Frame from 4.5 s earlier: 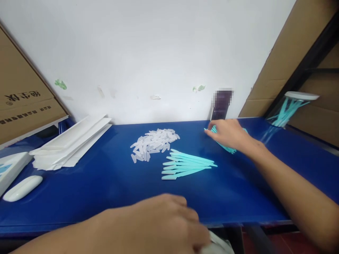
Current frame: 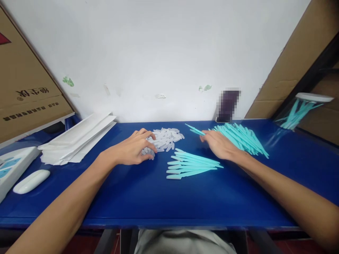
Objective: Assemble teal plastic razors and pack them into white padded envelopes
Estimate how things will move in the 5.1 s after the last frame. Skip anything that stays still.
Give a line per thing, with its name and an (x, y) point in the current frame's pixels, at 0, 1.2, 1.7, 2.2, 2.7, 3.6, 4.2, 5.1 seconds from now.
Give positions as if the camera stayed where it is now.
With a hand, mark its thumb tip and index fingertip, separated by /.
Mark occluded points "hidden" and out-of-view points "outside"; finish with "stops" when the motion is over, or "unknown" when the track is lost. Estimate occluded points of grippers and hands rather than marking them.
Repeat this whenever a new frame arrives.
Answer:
small bunch of teal razors: (198, 132) (184, 142) stops
translucent razor cap: hidden (163, 140) (169, 142) (166, 138) (166, 138) (170, 143) stops
left hand: (153, 156)/(155, 156) (157, 141)/(165, 142) (171, 141)/(171, 147) (169, 136)/(166, 149) (169, 136)/(168, 145) (172, 139)/(171, 152) stops
right hand: (202, 136)/(206, 143) (190, 143)/(197, 150) (189, 143)/(191, 150) (189, 143)/(180, 139) (186, 143)/(178, 143) (188, 142)/(184, 141) (188, 141)/(185, 143) (191, 144)/(182, 137)

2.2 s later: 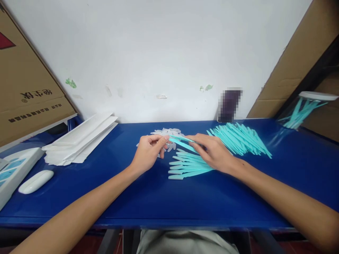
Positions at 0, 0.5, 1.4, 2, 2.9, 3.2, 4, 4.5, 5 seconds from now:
small bunch of teal razors: (185, 143) (185, 140) (186, 143) (186, 143) (186, 143) (185, 143) (193, 134) (192, 136) (200, 130)
left hand: (171, 136)/(168, 149) (171, 136)/(170, 145) (174, 139)/(173, 152) (173, 139)/(172, 152) (174, 139)/(172, 153) (173, 139)/(173, 152) (161, 148)/(167, 144) (161, 159)/(162, 160) (166, 153)/(168, 154)
right hand: (192, 143)/(182, 139) (189, 143)/(180, 143) (190, 142)/(186, 140) (190, 141)/(187, 143) (193, 144)/(184, 137) (189, 146)/(182, 139) (197, 139)/(193, 135) (197, 139)/(193, 137) (194, 142)/(194, 133)

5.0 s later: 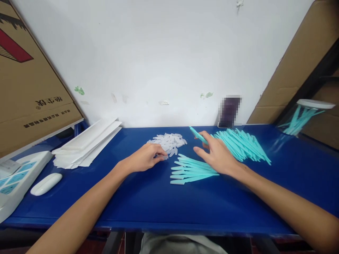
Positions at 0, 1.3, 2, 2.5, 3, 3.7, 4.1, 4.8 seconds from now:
small bunch of teal razors: (200, 137) (202, 138) (200, 141) (204, 139) (202, 141) (202, 140) (203, 138) (198, 144)
translucent razor cap: (166, 157) (186, 149) (185, 151) (185, 150) (185, 151) (185, 151) (189, 148) (181, 155)
left hand: (168, 158)/(170, 159) (176, 149)/(178, 143) (184, 156)/(182, 156) (156, 158)/(159, 155) (152, 162)/(153, 164) (156, 150)/(168, 152) (158, 149)/(173, 147) (181, 162)/(187, 151)
right hand: (194, 148)/(194, 139) (190, 141)/(197, 149) (187, 145)/(192, 153) (188, 144)/(191, 148) (188, 145)/(190, 149) (187, 146)/(189, 150) (191, 143)/(193, 150) (184, 152)/(185, 156)

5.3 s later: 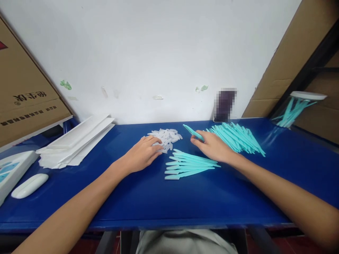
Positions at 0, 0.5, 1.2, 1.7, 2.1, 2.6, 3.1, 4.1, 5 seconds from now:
small bunch of teal razors: (195, 133) (204, 138) hidden hidden hidden hidden hidden hidden (206, 144)
left hand: (161, 153)/(164, 150) (163, 154)/(166, 151) (174, 172)/(179, 162) (179, 184)/(184, 176) (179, 184)/(185, 177) (178, 185)/(186, 167) (177, 179)/(182, 160) (165, 155)/(169, 147) (164, 156)/(165, 155)
right hand: (191, 141)/(193, 144) (205, 141)/(209, 146) (191, 150)/(196, 150) (187, 156)/(191, 158) (187, 162)/(188, 155) (187, 162)/(188, 155) (188, 157)/(189, 153) (190, 154)/(195, 155) (210, 148)/(216, 150)

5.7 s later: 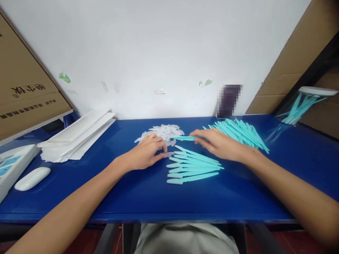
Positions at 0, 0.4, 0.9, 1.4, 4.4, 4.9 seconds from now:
translucent razor cap: (170, 154) (170, 152) (162, 140) (171, 141) hidden hidden
left hand: (169, 156)/(166, 154) (168, 154)/(171, 153) (165, 139)/(167, 141) (169, 142)/(173, 141) (162, 172)/(169, 163) (112, 113)/(111, 110)
right hand: (196, 140)/(189, 139) (195, 141)/(188, 139) (196, 137)/(185, 134) (195, 138)/(183, 134) (191, 148)/(197, 153) (197, 180)/(189, 145)

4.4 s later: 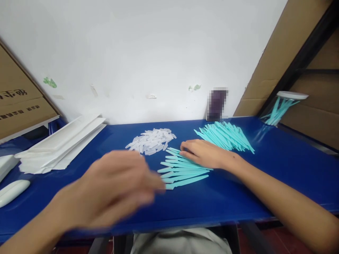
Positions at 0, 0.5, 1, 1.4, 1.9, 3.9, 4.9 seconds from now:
bundle of capped teal razors: (185, 169) (185, 168) (182, 168) (180, 166) (178, 157) (192, 149) (180, 128)
white padded envelope: (61, 139) (61, 139) (68, 135) (64, 108) (97, 123) (155, 153) (116, 181)
left hand: (147, 181)/(155, 171) (101, 119)/(100, 116) (86, 131)/(70, 128) (80, 118)/(63, 106) (111, 117)/(124, 117) (139, 211)/(147, 180) (144, 177)/(164, 139)
right hand: (181, 152)/(188, 157) (187, 185)/(181, 149) (187, 175)/(185, 168) (182, 171)/(180, 166) (176, 160)/(179, 160) (179, 151)/(172, 147) (182, 108)/(188, 118)

